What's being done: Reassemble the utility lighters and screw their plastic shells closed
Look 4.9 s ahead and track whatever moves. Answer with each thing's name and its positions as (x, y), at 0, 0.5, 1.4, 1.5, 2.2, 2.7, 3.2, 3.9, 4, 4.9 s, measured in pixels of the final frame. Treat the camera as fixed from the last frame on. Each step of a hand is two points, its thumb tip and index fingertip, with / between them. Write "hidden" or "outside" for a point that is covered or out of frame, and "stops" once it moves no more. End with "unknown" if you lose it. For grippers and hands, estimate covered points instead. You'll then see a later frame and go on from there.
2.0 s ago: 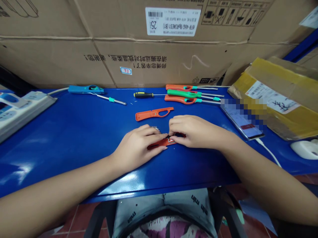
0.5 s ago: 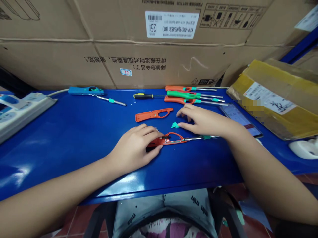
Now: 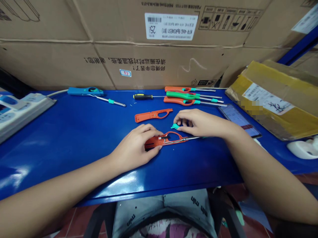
open orange lighter body with metal nozzle: (170, 139) (170, 139) (169, 139) (169, 139) (164, 134) (162, 131) stops
small teal plastic trigger: (175, 126) (173, 138) (169, 137) (169, 137) (166, 132) stops
left hand: (160, 145)/(165, 136) (161, 144)/(166, 135) (162, 145)/(165, 138) (162, 145)/(165, 137) (158, 142)/(163, 132) (160, 135)/(162, 131) (159, 135)/(161, 130) (159, 135)/(161, 130) (159, 135)/(161, 130) (162, 133)/(161, 131)
right hand: (179, 129)/(176, 127) (178, 137)/(175, 137) (177, 138)/(179, 140) (174, 140)/(179, 139) (170, 134)/(170, 132) (167, 129)/(166, 129) (165, 130)/(166, 131) (165, 129)/(165, 132) stops

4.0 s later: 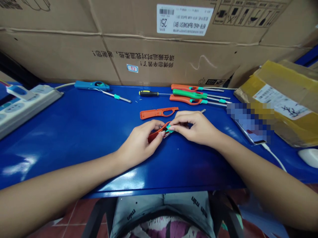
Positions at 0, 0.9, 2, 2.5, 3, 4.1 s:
right hand: (170, 127)/(169, 130) (171, 126)/(169, 130) (174, 130)/(169, 127) (173, 126)/(171, 128) (174, 125)/(174, 130) (174, 132)/(169, 116)

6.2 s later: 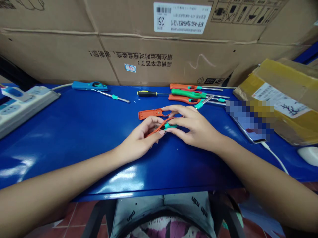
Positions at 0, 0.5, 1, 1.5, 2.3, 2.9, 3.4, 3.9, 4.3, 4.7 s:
left hand: (167, 132)/(164, 124) (164, 129)/(162, 126) (167, 129)/(162, 126) (167, 129)/(162, 127) (169, 129)/(172, 123) (171, 129)/(171, 127) (171, 130)/(170, 129) stops
right hand: (168, 129)/(166, 128) (169, 126)/(164, 128) (173, 128)/(168, 125) (176, 130)/(172, 130) (179, 127)/(172, 130) (176, 130)/(173, 130) (175, 132)/(172, 133) (176, 131)/(177, 123) (174, 131)/(167, 119) (172, 135)/(165, 124)

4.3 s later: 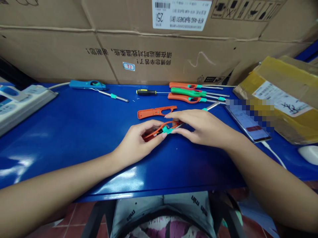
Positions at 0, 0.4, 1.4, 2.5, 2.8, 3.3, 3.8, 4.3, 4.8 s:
open orange lighter body with metal nozzle: (167, 128) (167, 130) (169, 132) (169, 132) (169, 132) (168, 132) (168, 132) (168, 134) (167, 134)
left hand: (167, 136)/(168, 129) (168, 137)/(169, 130) (164, 138)/(168, 128) (163, 136)/(166, 137) (163, 137)/(166, 138) (163, 138)/(168, 136) (163, 138)/(169, 137) (162, 139)/(167, 134) (161, 140)/(165, 134)
right hand: (174, 130)/(166, 118) (172, 135)/(164, 123) (175, 124)/(171, 122) (183, 129)/(179, 133) (183, 129)/(179, 133) (182, 131)/(178, 134) (172, 132)/(174, 133) (171, 134)/(169, 135) (169, 138)/(165, 140)

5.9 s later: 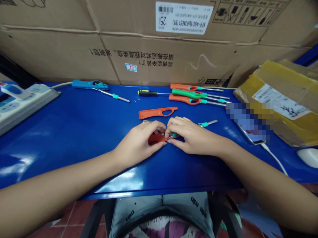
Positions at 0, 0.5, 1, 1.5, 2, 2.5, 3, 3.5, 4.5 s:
open orange lighter body with metal nozzle: (168, 136) (168, 136) (168, 135) (168, 136) (168, 135) (170, 131) stops
clear lighter fuel tank with valve: (148, 122) (148, 122) (148, 122) (151, 123) (152, 125) (160, 127) (160, 131) (161, 131) (160, 133)
left hand: (165, 141)/(165, 134) (165, 141)/(166, 133) (166, 141)/(167, 133) (154, 127)/(156, 124) (154, 125)/(151, 125) (160, 130)/(162, 127) (163, 134)/(164, 130) (165, 136)/(166, 134) (163, 135)/(165, 133)
right hand: (170, 141)/(168, 140) (172, 139)/(170, 139) (175, 135)/(175, 136) (175, 138)/(171, 141) (174, 140)/(172, 142) (175, 133)/(174, 134) stops

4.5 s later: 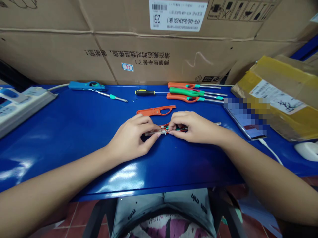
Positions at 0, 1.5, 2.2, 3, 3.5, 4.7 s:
left hand: (160, 134)/(163, 131) (161, 135)/(163, 133) (162, 136)/(166, 133) (162, 135)/(170, 130) (162, 134)/(166, 129) (161, 136)/(164, 126)
right hand: (173, 132)/(171, 134) (171, 132)/(170, 135) (171, 132)/(170, 134) (172, 133)/(169, 133) (170, 131)/(169, 133) (172, 124)/(173, 128)

